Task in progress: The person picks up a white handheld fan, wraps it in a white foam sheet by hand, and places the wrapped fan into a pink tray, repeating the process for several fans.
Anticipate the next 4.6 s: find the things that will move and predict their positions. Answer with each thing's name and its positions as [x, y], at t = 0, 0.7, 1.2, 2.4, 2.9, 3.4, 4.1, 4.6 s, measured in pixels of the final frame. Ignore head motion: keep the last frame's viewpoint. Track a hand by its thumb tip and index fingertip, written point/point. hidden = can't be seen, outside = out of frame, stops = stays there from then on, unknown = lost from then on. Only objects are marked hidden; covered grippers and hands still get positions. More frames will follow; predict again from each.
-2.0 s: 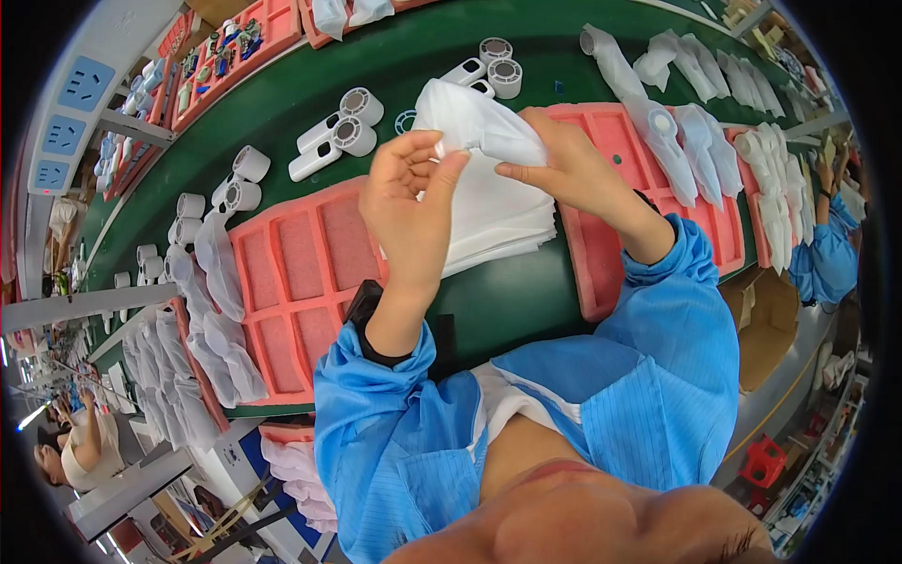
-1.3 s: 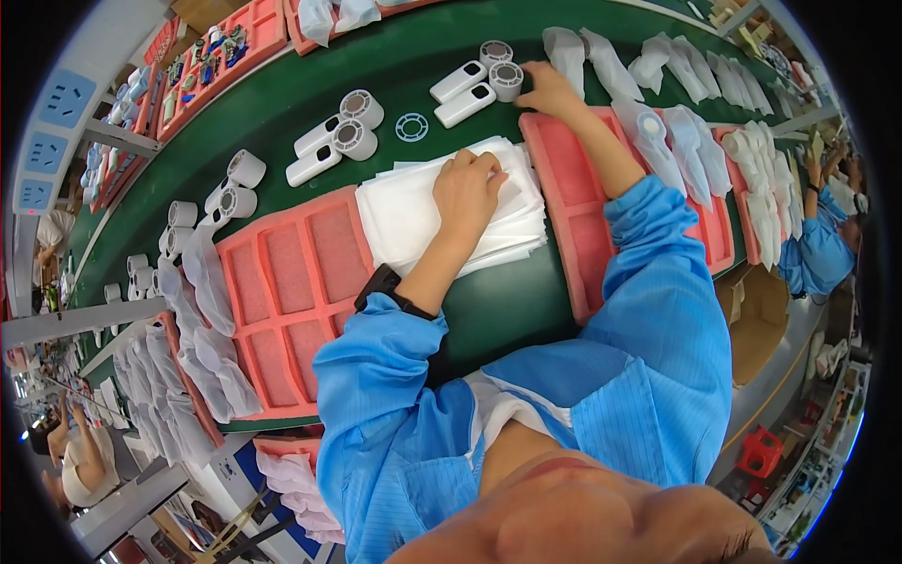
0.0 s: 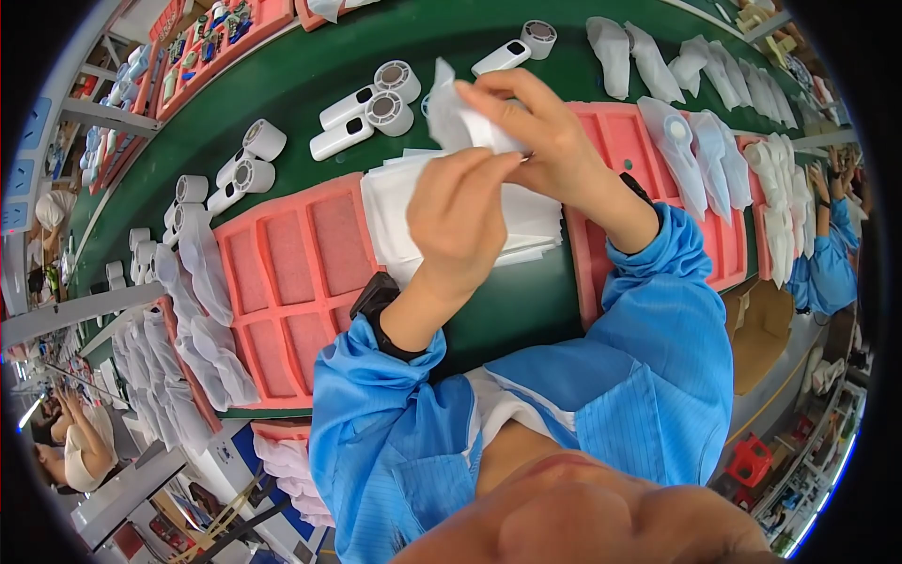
white handheld fan: [482, 124] [464, 107] [453, 106] hidden [630, 58] stops
white handheld fan: [513, 51] [513, 51] [513, 51] [580, 67] [460, 146] [484, 113] [455, 105] [473, 127]
white foam sleeve: [465, 116] [464, 107] [450, 106] hidden [630, 58] stops
white foam sleeve: hidden hidden hidden [475, 156] [429, 163] [483, 116] [452, 105] [472, 126]
left hand: [495, 166]/[497, 138] [460, 167]/[411, 116] [402, 132]/[367, 121] [477, 137]/[472, 134] [404, 127]/[404, 118] [500, 153]/[485, 114] [457, 159]/[428, 151] [412, 120]/[397, 116]
right hand: [488, 153]/[463, 94] [482, 178]/[467, 123] [487, 165]/[482, 125] [617, 82]/[606, 27] [468, 166]/[432, 97] [475, 143]/[475, 71] [485, 132]/[482, 87] [513, 156]/[492, 127]

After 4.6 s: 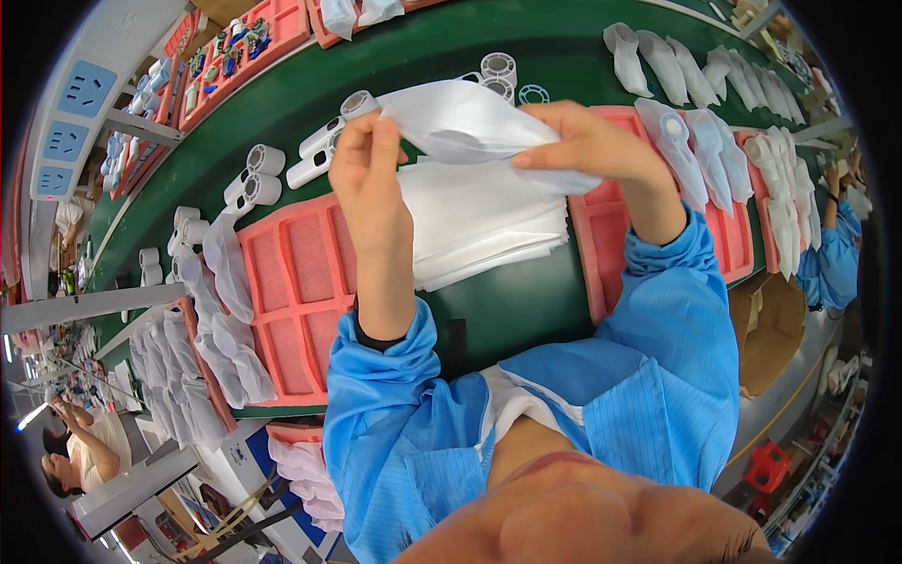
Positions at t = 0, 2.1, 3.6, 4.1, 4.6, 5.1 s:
white handheld fan: [476, 127] [639, 55] stops
white handheld fan: [493, 92] [474, 139] [572, 38] [607, 54] stops
white handheld fan: [488, 69] [488, 69] [488, 69] [554, 62] [530, 97] [519, 88]
white foam sleeve: [476, 127] [639, 55] stops
white foam sleeve: hidden [473, 139] [572, 38] [607, 54] stops
white foam sleeve: hidden hidden hidden [481, 159] [461, 180] [449, 146]
left hand: [423, 125]/[409, 122] [490, 155]/[459, 106] [526, 180]/[518, 175] [480, 143]/[478, 144] [462, 145]/[459, 145] [401, 129]/[408, 127]
right hand: [516, 155]/[496, 130] [478, 158]/[479, 95] [552, 58]/[558, 30] [604, 66]/[594, 15] [566, 105]/[576, 45] [552, 103]/[571, 51]

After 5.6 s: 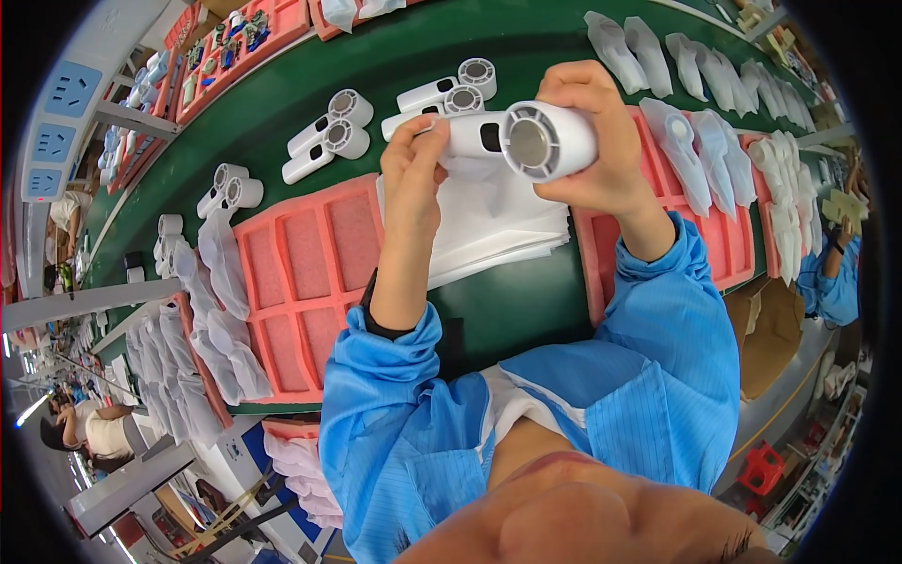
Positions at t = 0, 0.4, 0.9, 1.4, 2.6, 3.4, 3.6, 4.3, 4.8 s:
white handheld fan: [505, 137] [491, 152] [490, 124] [504, 105] [522, 75] [548, 202] [557, 61] [638, 55] [638, 55]
white handheld fan: [445, 87] [445, 87] [445, 87] [445, 87] [445, 87] [445, 87] [445, 87] [546, 39] [519, 145]
white foam sleeve: [465, 166] [457, 160] [474, 136] [491, 115] [540, 73] [624, 274] [565, 65] [638, 55] [638, 55]
white foam sleeve: hidden hidden hidden hidden hidden hidden hidden [520, 185] [477, 144]
left hand: [437, 123]/[442, 125] [439, 130]/[445, 133] [505, 160]/[499, 156] [512, 154]/[493, 120] [466, 149]/[442, 141] [436, 137]/[417, 136] [461, 124]/[441, 126] [516, 160]/[509, 158] [466, 138]/[464, 132]
right hand: [540, 157]/[548, 95] [505, 171]/[486, 123] [492, 145]/[489, 69] [497, 124]/[511, 51] [517, 123]/[532, 81] [506, 182]/[501, 129] [538, 83]/[539, 63] [565, 44]/[559, 16] [525, 164]/[495, 102]

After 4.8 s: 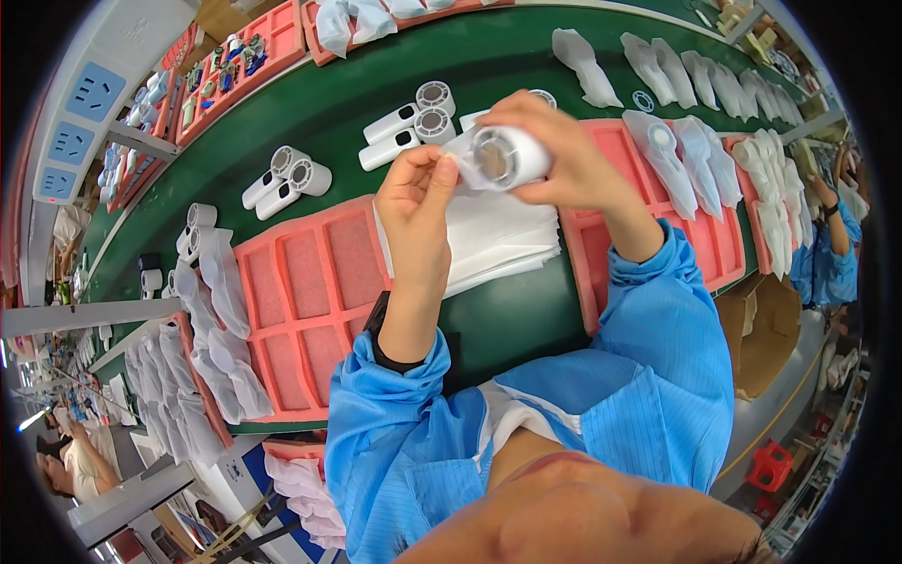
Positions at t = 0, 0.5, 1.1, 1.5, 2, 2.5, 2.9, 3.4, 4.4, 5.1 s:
white handheld fan: [500, 155] [500, 124] [475, 134] [472, 148] [517, 56] [600, 60] stops
white handheld fan: [486, 116] [486, 116] [486, 116] [486, 116] [486, 116] [542, 105] [570, 82] [510, 154] [465, 154] [490, 128]
white foam sleeve: [465, 159] [491, 122] [474, 134] [470, 148] [517, 56] [600, 60] stops
white foam sleeve: hidden hidden hidden hidden hidden [522, 210] [518, 205] [476, 157] [464, 154] [495, 127]
left hand: [455, 156]/[454, 151] [510, 181]/[505, 149] [478, 170]/[425, 145] [416, 149]/[397, 152] [526, 195]/[513, 191] [515, 185]/[506, 188] [508, 184]/[498, 183] [449, 152]/[452, 153] [485, 176]/[458, 126] [457, 176]/[430, 180]
right hand: [513, 180]/[482, 121] [488, 145]/[491, 75] [494, 154]/[495, 108] [480, 187]/[483, 145] [515, 69]/[531, 51] [558, 101]/[556, 62] [584, 81]/[586, 41] [522, 177]/[493, 124] [495, 188]/[484, 117] [492, 171]/[497, 135]

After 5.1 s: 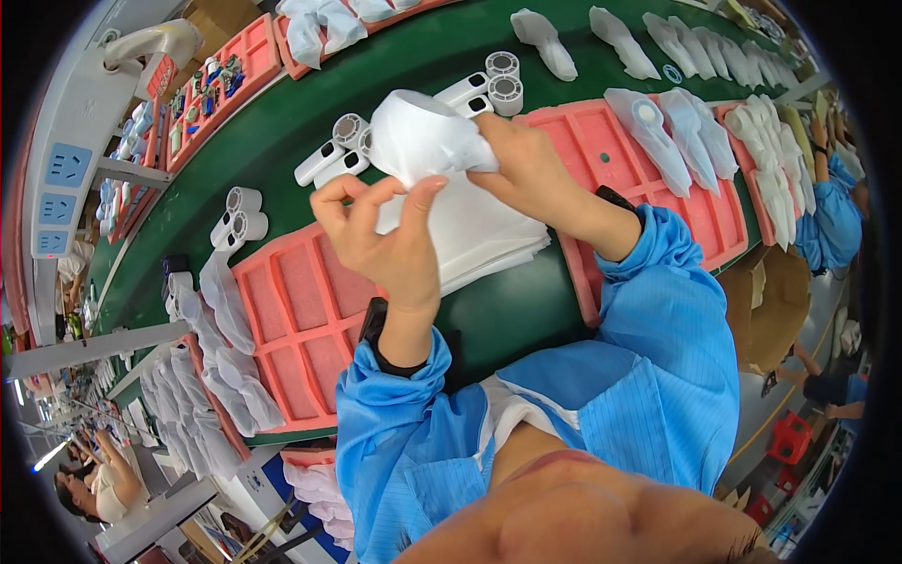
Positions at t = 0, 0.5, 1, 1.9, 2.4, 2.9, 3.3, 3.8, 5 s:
white handheld fan: [427, 140] [532, 22] [534, 51] stops
white handheld fan: [490, 99] [490, 99] [486, 101] [424, 161] [432, 167] [454, 136] [435, 136] [424, 162] [471, 64]
white handheld fan: [476, 80] [476, 80] [476, 80] [476, 80] [476, 80] [476, 80] [476, 80] [476, 80] [548, 13]
white foam sleeve: [427, 140] [532, 22] [534, 51] stops
white foam sleeve: hidden hidden [494, 192] [409, 164] [414, 156] [461, 135] [445, 133] [424, 163] [471, 64]
left hand: [431, 180]/[403, 187] [497, 165]/[476, 156] [494, 175]/[486, 176] [389, 156]/[394, 151] [412, 163]/[411, 156] [479, 179]/[447, 129] [453, 207]/[408, 150] [366, 166]/[349, 166] [471, 168]/[468, 170]
right hand: [470, 169]/[470, 131] [532, 44]/[541, 33] [510, 97]/[506, 59] [466, 170]/[444, 121] [458, 182]/[427, 134] [461, 169]/[450, 100] [476, 194]/[455, 148] [453, 185]/[457, 156] [568, 21]/outside

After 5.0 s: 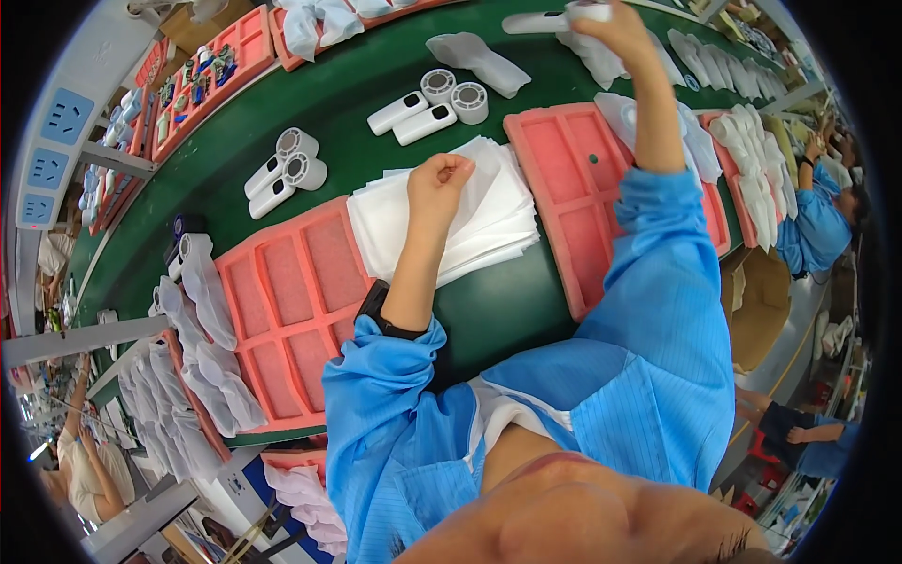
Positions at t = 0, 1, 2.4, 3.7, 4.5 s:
white handheld fan: [557, 20] [469, 132] [498, 44] [546, 54] [546, 54]
white handheld fan: [440, 116] [440, 116] [440, 116] [456, 150] [481, 116]
white foam sleeve: [475, 183] [452, 123] [497, 44] [546, 54] [546, 54]
white foam sleeve: hidden hidden hidden [422, 149] [476, 117]
left hand: [471, 164]/[467, 166] [497, 185]/[497, 157] [447, 150]/[434, 149] [408, 141]/[410, 141] [469, 169]/[454, 121]
right hand: [577, 29]/[582, 9] [471, 149]/[463, 87] [521, 78]/[526, 68] [473, 172]/[437, 111] [466, 148]/[468, 81]

